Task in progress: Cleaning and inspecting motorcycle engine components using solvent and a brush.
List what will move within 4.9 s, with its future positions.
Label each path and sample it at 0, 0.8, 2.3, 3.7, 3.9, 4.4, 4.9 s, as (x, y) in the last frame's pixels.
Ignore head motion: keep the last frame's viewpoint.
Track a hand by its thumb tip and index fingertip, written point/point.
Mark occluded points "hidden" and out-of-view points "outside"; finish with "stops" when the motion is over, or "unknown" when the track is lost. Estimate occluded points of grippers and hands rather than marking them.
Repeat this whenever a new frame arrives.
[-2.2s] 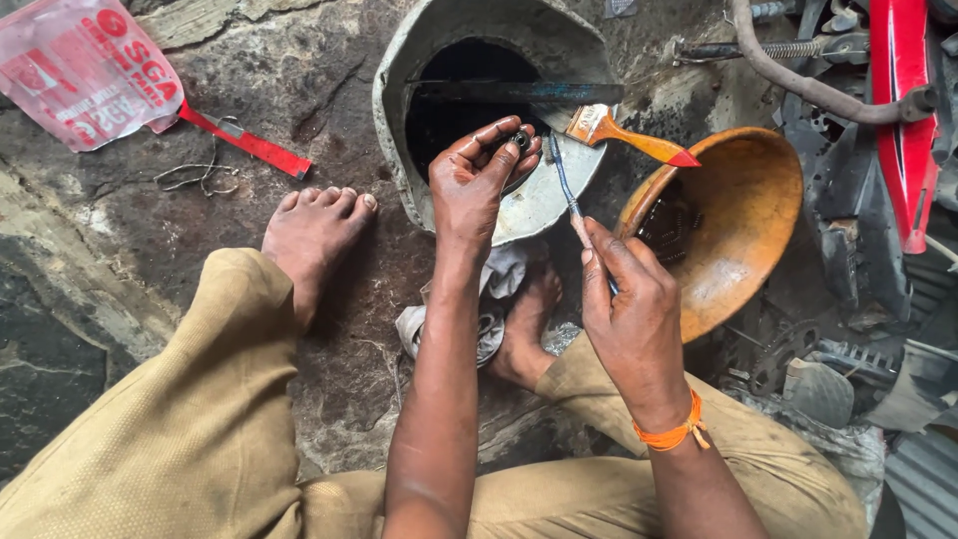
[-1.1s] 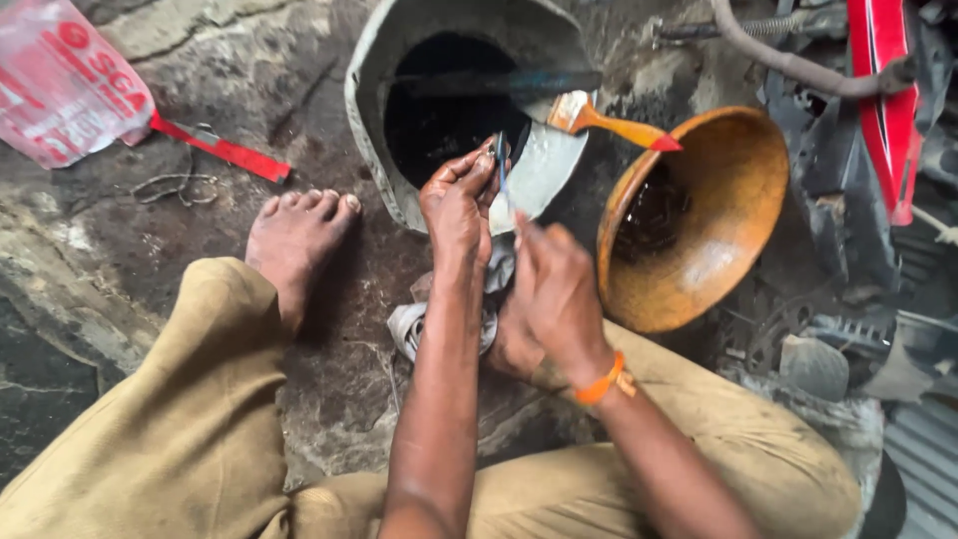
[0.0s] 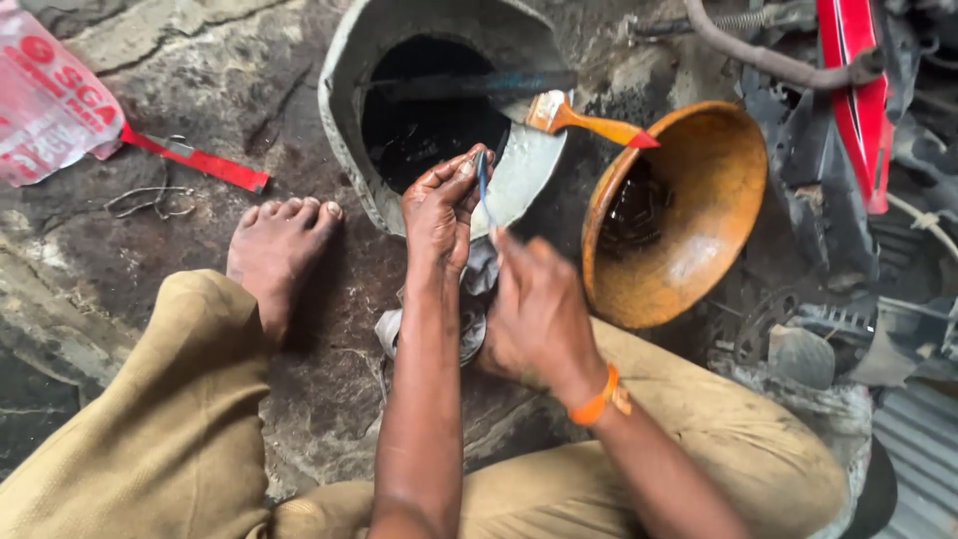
blue and pink toothbrush: (489, 223) (487, 226) (503, 196) (471, 191) stops
small dark metal nut: (482, 156) (484, 158) (460, 151) (590, 244) hidden hidden hidden
left hand: (473, 164)/(476, 151) (474, 168)/(475, 150) (445, 150)/(452, 146) (424, 136)/(427, 138) (433, 145)/(434, 147) (433, 135)/(433, 137) (430, 137)/(430, 135)
right hand: (507, 249)/(502, 218) (505, 263)/(498, 227) (518, 232)/(513, 196) (589, 249)/(603, 239) (523, 228)/(540, 215) (512, 232)/(523, 224) (529, 210)/(532, 206)

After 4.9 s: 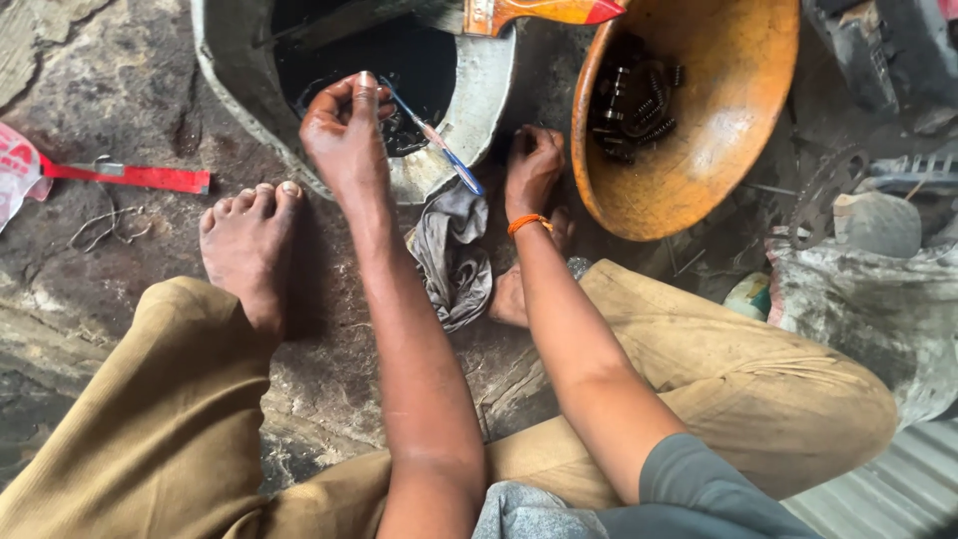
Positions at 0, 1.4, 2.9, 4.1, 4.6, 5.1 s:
blue and pink toothbrush: (430, 133) hidden (430, 116) (419, 169) (415, 144) (431, 96)
small round metal nut: hidden (366, 65) (414, 66) (411, 92) (418, 86) (425, 78)
left hand: (362, 78)/(365, 76) (348, 70)/(363, 50) (400, 79)/(416, 67) (387, 78)/(416, 82) (394, 80)/(418, 78) (397, 74)/(427, 78)
right hand: (520, 133)/(523, 127) (487, 122)/(482, 110) (451, 176)/(439, 137) (446, 203)/(437, 148) (436, 199)/(429, 147) (451, 150)/(439, 104)

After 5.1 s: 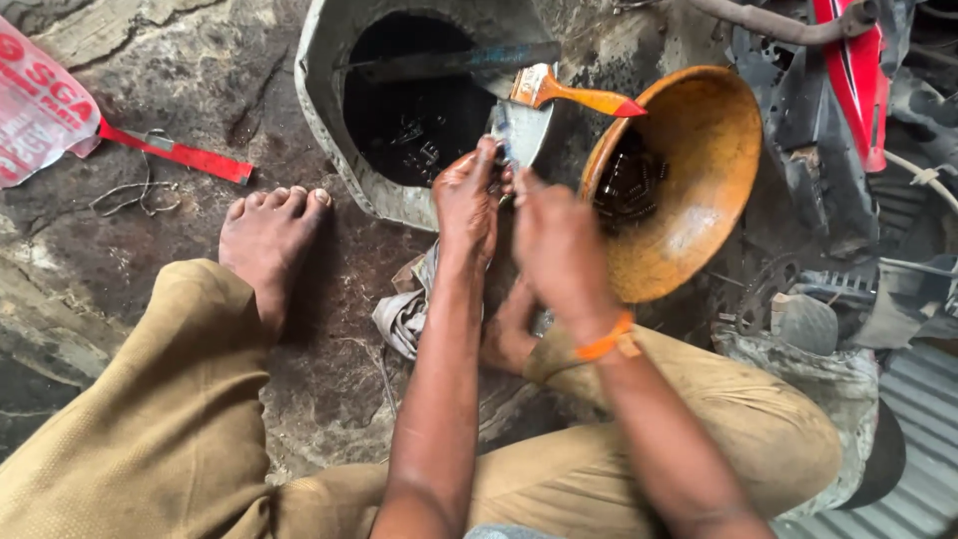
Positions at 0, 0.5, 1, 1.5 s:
blue and pink toothbrush: (513, 171) (532, 195) (488, 239) (479, 238)
small round metal nut: (498, 153) (480, 158) (472, 170) (471, 171)
left hand: (479, 144)/(499, 152) (456, 128)/(491, 157) (447, 131)/(462, 184) (460, 129)/(476, 176)
right hand: (520, 217)/(517, 178) (546, 226)/(544, 193) (509, 265)/(502, 222) (499, 272)/(498, 225)

